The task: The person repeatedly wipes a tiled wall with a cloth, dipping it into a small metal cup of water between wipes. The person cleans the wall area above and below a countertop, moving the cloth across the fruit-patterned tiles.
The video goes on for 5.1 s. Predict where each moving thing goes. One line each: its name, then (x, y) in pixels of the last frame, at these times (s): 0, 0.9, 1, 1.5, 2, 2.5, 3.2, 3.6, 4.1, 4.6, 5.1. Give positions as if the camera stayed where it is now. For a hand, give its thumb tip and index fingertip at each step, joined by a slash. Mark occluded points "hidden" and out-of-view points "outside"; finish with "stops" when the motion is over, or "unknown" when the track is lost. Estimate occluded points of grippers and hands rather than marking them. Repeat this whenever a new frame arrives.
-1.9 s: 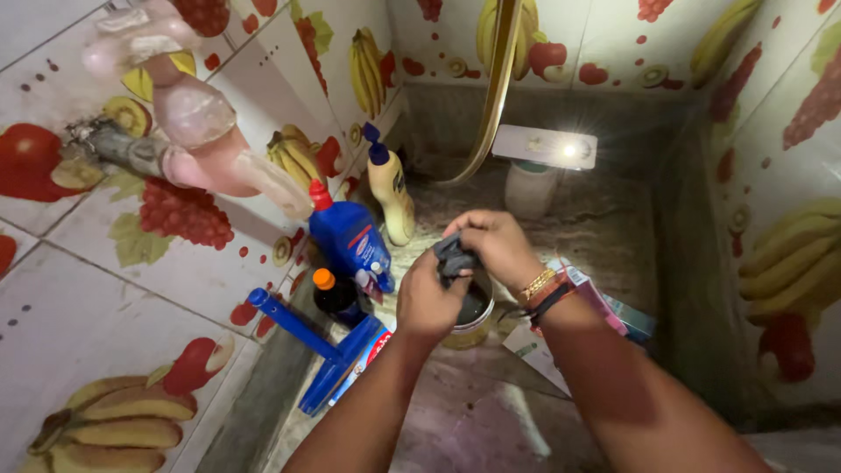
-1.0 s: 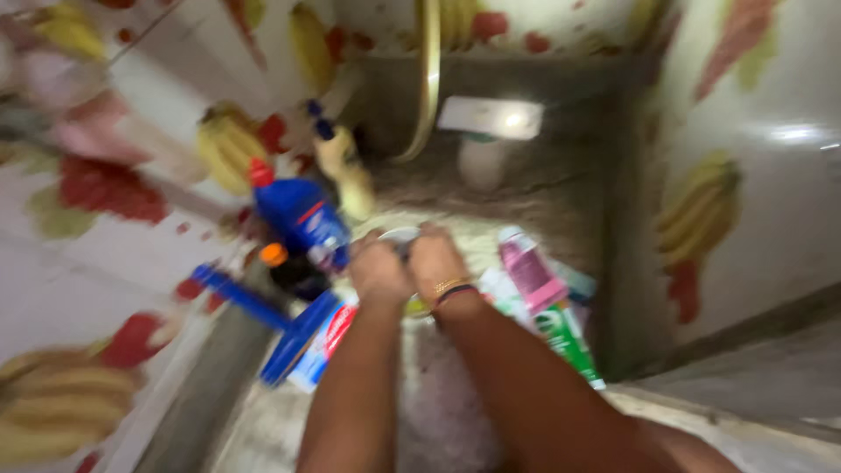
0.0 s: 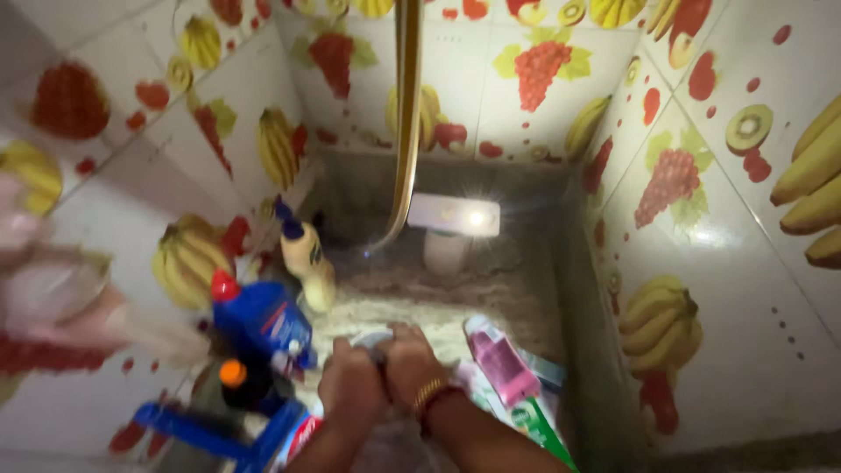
grey cloth: (378, 352) (375, 355) (382, 360) (384, 350) (377, 340) (370, 337) (352, 325) (377, 338) (365, 325) (381, 323) (377, 348)
left hand: (360, 349)/(362, 352) (369, 363)/(365, 356) (370, 360)/(367, 349) (366, 347)/(363, 332) (360, 336)/(360, 331) (365, 338)/(357, 317) (340, 337)/(348, 312) (348, 342)/(356, 307) (349, 332)/(356, 306) (363, 330)/(368, 316) (366, 355)/(376, 320)
right hand: (390, 356)/(380, 350) (388, 367)/(383, 346) (388, 365)/(387, 350) (408, 336)/(404, 322) (406, 347)/(397, 322) (374, 361)/(389, 310) (371, 354)/(370, 337) (398, 334)/(395, 315) (379, 328)/(376, 305) (376, 336)/(366, 325) (366, 376)/(373, 385)

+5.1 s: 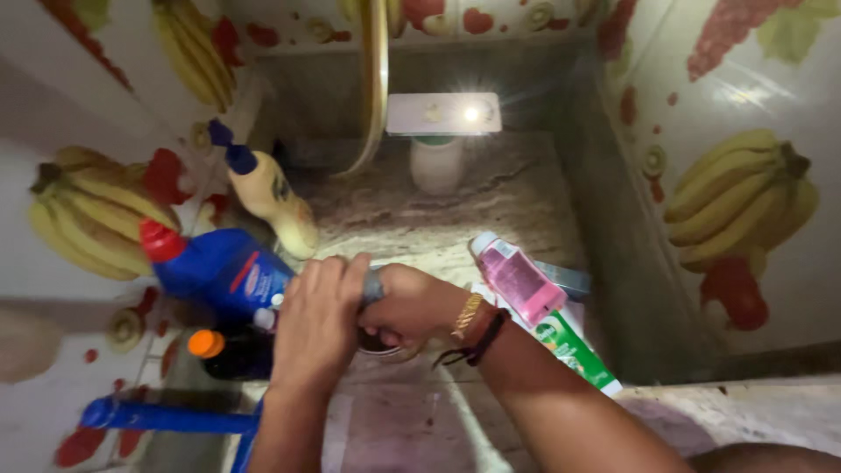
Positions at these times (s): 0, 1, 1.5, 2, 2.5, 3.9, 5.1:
grey cloth: (372, 285) (366, 271) (363, 264) (352, 283) hidden (350, 250) (456, 285)
left hand: (360, 297)/(364, 252) (354, 318)/(347, 316) (320, 261)/(343, 255) (301, 243)/(335, 271) (320, 246)/(367, 260) (353, 259)/(338, 237) (464, 268)/(463, 267)
right hand: (365, 321)/(375, 328) (353, 303)/(349, 291) (344, 267)/(351, 257) (335, 279)/(325, 275) (348, 286)/(347, 269) (362, 246)/(368, 234) (502, 248)/(488, 248)

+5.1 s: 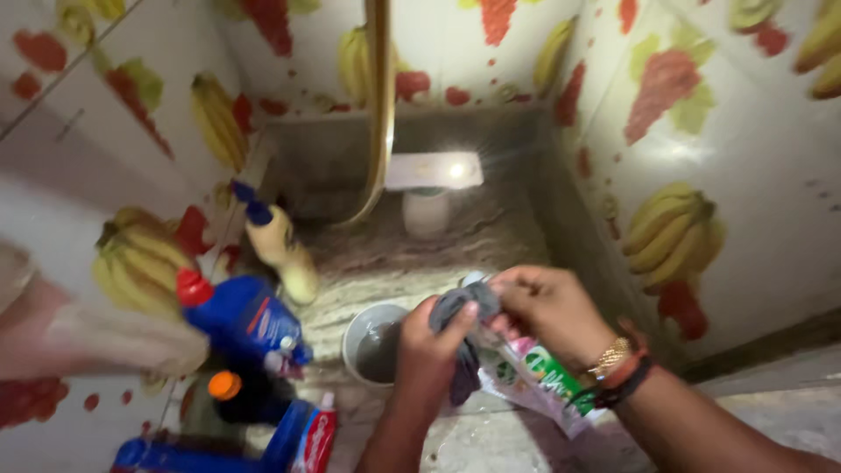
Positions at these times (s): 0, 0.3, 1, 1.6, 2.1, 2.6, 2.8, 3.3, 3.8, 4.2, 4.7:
grey cloth: (464, 322) (475, 319) outside outside outside hidden hidden hidden hidden hidden hidden
left hand: (471, 308)/(469, 308) (468, 301)/(462, 294) outside outside outside unknown
right hand: (499, 292)/(488, 292) (500, 287)/(489, 261) outside unknown

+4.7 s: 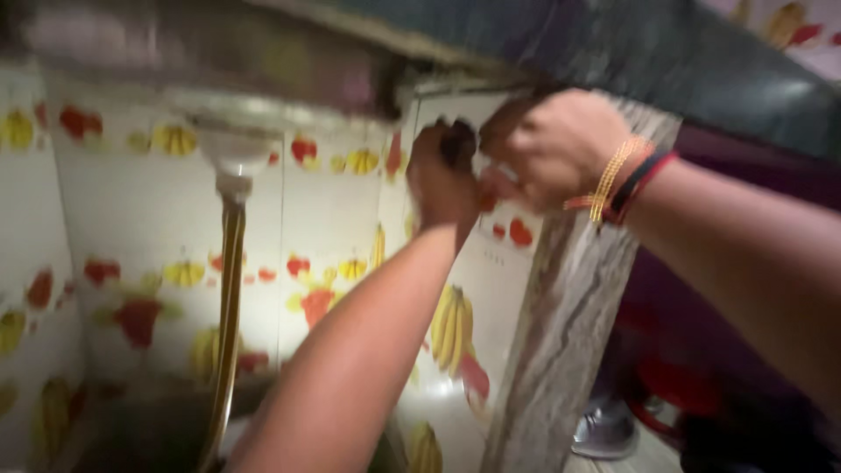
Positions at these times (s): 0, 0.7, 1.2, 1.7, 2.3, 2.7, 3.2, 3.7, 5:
grey cloth: (456, 142) (489, 118) (491, 104) (485, 102) (478, 101) (473, 100) (468, 107) (463, 113) hidden
left hand: (460, 140)/(452, 125) (479, 129)/(500, 113) (509, 154)/(498, 120) (541, 151)/(527, 102) (574, 129)/(554, 80) (516, 146)/(478, 88) (552, 175)/(533, 128) (510, 146)/(465, 105) (595, 204)/(577, 138)
right hand: (496, 175)/(514, 159) (505, 186)/(516, 169) (503, 165)/(492, 147) (520, 159)/(496, 121) (515, 152)/(504, 122) (524, 161)/(516, 138) (510, 149)/(492, 112) (515, 155)/(492, 116) (515, 138)/(500, 97)

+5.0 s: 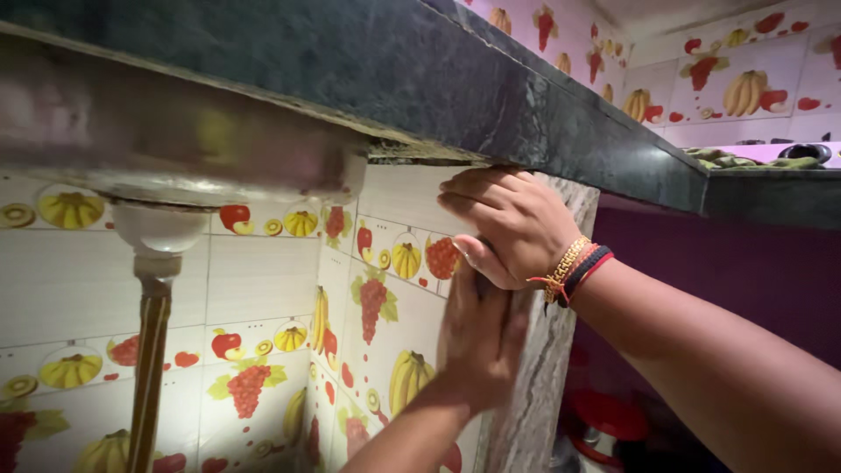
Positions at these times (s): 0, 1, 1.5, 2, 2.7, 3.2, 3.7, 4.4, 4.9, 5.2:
grey cloth: hidden hidden (365, 203) (369, 203) (373, 203) (427, 178) (357, 228) (344, 289) (295, 385) outside
left hand: (524, 302)/(510, 243) (490, 319)/(485, 258) (387, 210)/(372, 183) (482, 278)/(484, 224) (394, 228)/(386, 196) (440, 232)/(437, 180) (376, 250)/(363, 215) (371, 315)/(358, 273) (290, 402)/(298, 371) outside
right hand: (460, 239)/(446, 199) (445, 235)/(430, 200) (451, 238)/(441, 207) (443, 243)/(437, 211) (440, 238)/(433, 210) (425, 244)/(419, 209) (420, 241)/(414, 208) (411, 236)/(406, 211) (315, 425)/(312, 378) outside

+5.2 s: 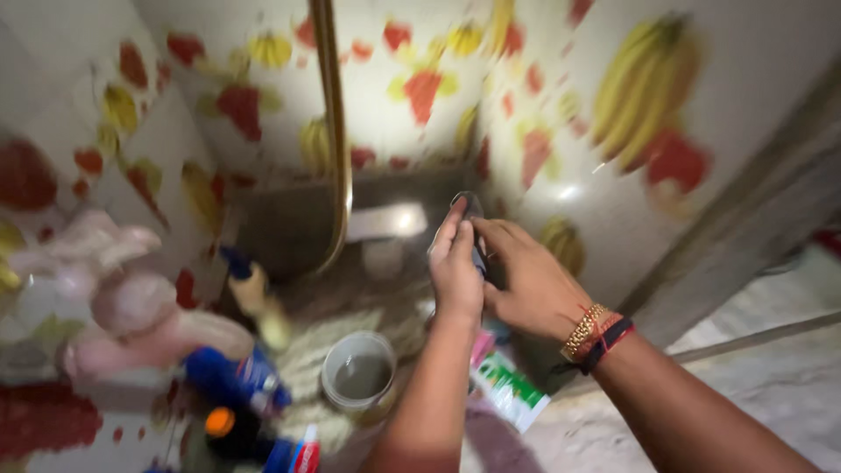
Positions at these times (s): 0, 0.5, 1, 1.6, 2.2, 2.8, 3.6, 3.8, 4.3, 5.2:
grey cloth: (470, 230) (366, 312) (354, 340) (430, 340) (515, 393) (538, 391) (506, 369) (494, 361) (501, 355) (467, 353)
small round cup of water: (359, 371) (359, 371) (356, 390) (435, 381) (514, 433) (528, 430) (494, 405) (477, 393) (479, 387) (470, 348)
pink bottle with white cap: (481, 346) (481, 346) (481, 346) (481, 346) (481, 346) (450, 341) (327, 351) (307, 362) stops
green and white Dettol pack: (507, 388) (507, 388) (507, 388) (507, 388) (507, 388) (463, 384) (404, 352) (386, 348) (373, 369) (373, 369)
small blue-grey box: hidden (493, 343) (493, 343) (493, 343) (493, 343) (493, 345) (372, 323) (344, 329) (342, 335) (342, 335)
left hand: (466, 224)/(467, 199) (350, 307)/(348, 293) (338, 362)/(333, 362) (412, 357)/(409, 359) (471, 396)/(475, 394) (495, 399)/(504, 375) (398, 355)/(380, 332) (379, 357)/(357, 338) (442, 345)/(426, 328) (453, 342)/(451, 337)
right hand: (479, 285)/(474, 218) (359, 331)/(356, 302) (359, 352)/(360, 330) (448, 348)/(441, 323) (543, 419)/(528, 386) (564, 417)/(551, 382) (528, 390)/(519, 361) (512, 379)/(503, 353) (517, 375)/(513, 350) (458, 365)/(465, 348)

